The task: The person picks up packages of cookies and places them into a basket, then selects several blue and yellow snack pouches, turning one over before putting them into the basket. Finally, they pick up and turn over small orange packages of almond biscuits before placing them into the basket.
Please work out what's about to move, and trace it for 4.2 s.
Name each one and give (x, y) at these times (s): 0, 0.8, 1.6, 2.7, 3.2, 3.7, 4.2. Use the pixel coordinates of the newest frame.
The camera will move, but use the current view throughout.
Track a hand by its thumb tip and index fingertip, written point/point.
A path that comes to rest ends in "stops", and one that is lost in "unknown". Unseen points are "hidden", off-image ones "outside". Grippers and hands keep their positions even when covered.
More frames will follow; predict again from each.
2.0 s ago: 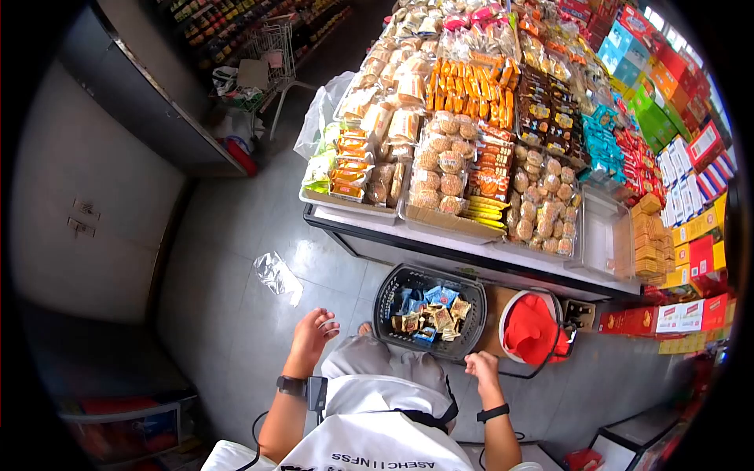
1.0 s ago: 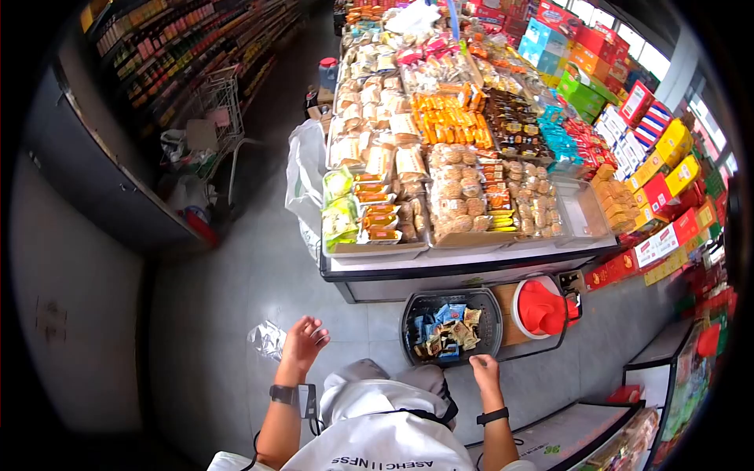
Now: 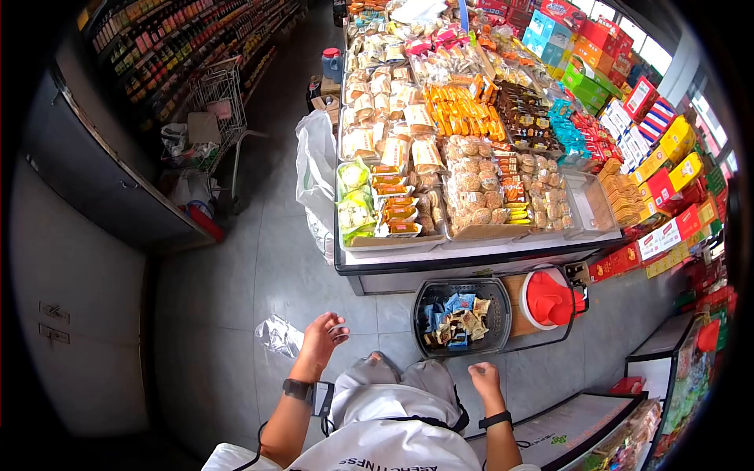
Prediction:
bunch of orange and white almond biscuit packs: (398, 208) (398, 208) (398, 208) (395, 205) (449, 228) (536, 284) (547, 243)
left hand: (328, 315)/(335, 319) (335, 314)/(340, 317) (347, 270)/(350, 268) (392, 219)/(384, 196) (398, 214)/(452, 237) (532, 268)/(518, 264) (557, 250)/(540, 238)
right hand: (470, 368)/(475, 368) (455, 348)/(458, 348) (406, 231)/(396, 200) (398, 220)/(402, 187) (460, 237)/(442, 223) (554, 290)/(533, 280) (572, 246)/(559, 213)

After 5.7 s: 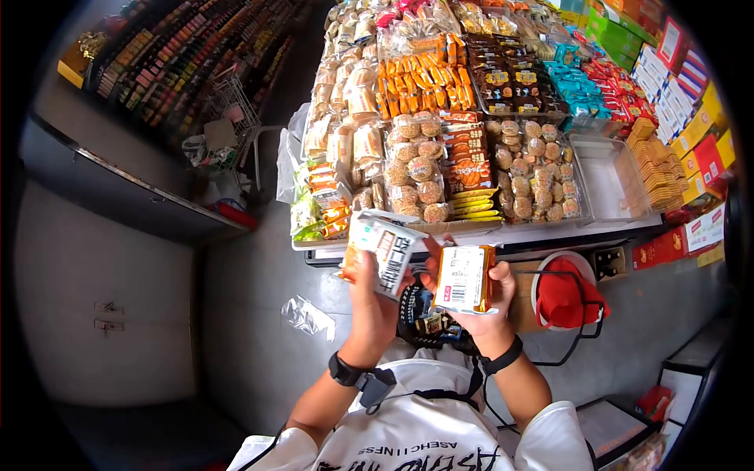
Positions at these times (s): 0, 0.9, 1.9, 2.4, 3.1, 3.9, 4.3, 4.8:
bunch of orange and white almond biscuit packs: (382, 250) (403, 247) (386, 232) (377, 225) (381, 231) (378, 231) (409, 261) (449, 302)
orange and white almond biscuit pack: (463, 278) (481, 239) (438, 250) (440, 241) (442, 248) (436, 247) (458, 261) hidden
left hand: (358, 255)/(385, 244) (368, 234)/(414, 229) unknown
right hand: (496, 271)/(452, 236) (485, 244)/(483, 225) (451, 275)/(473, 216) (455, 257)/(475, 211) (462, 261)/(477, 229) (459, 267)/(477, 228) (476, 253)/(475, 236) (447, 310)/(447, 294)

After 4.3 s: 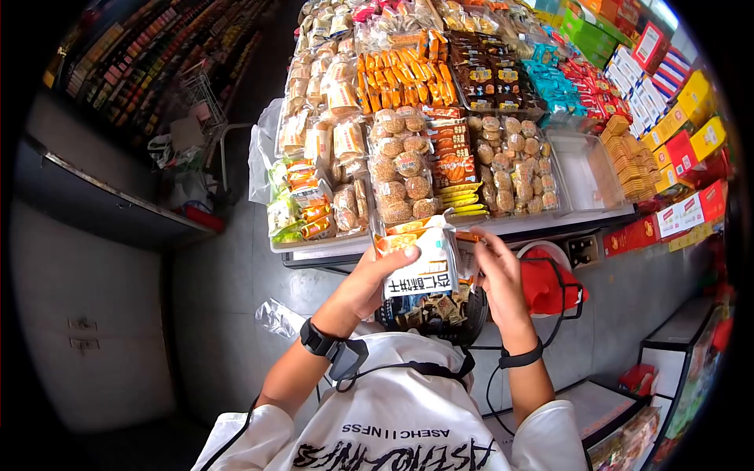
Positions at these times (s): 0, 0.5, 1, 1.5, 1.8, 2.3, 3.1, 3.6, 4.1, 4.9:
bunch of orange and white almond biscuit packs: (416, 259) (444, 297) (436, 304) (430, 277) hidden hidden hidden hidden hidden hidden
orange and white almond biscuit pack: hidden hidden hidden hidden (310, 209) (310, 194) (407, 323) (403, 311) hidden hidden
left hand: (414, 247)/(428, 232) (437, 277)/(452, 289) (429, 298)/(435, 299) (392, 292)/(392, 294) (330, 263)/(336, 265) (303, 204)/(295, 192) (334, 279)/(335, 277) (370, 282)/(376, 286) (272, 258)/(281, 261) (302, 302)/(307, 304)
right hand: (480, 247)/(474, 230) (441, 305)/(438, 289) (430, 316)/(436, 301) (472, 305)/(474, 304) (403, 276)/(403, 273) (312, 200)/(321, 178) (409, 325)/(421, 325) (409, 324)/(410, 325) (360, 318)/(364, 314) (372, 306)/(385, 304)

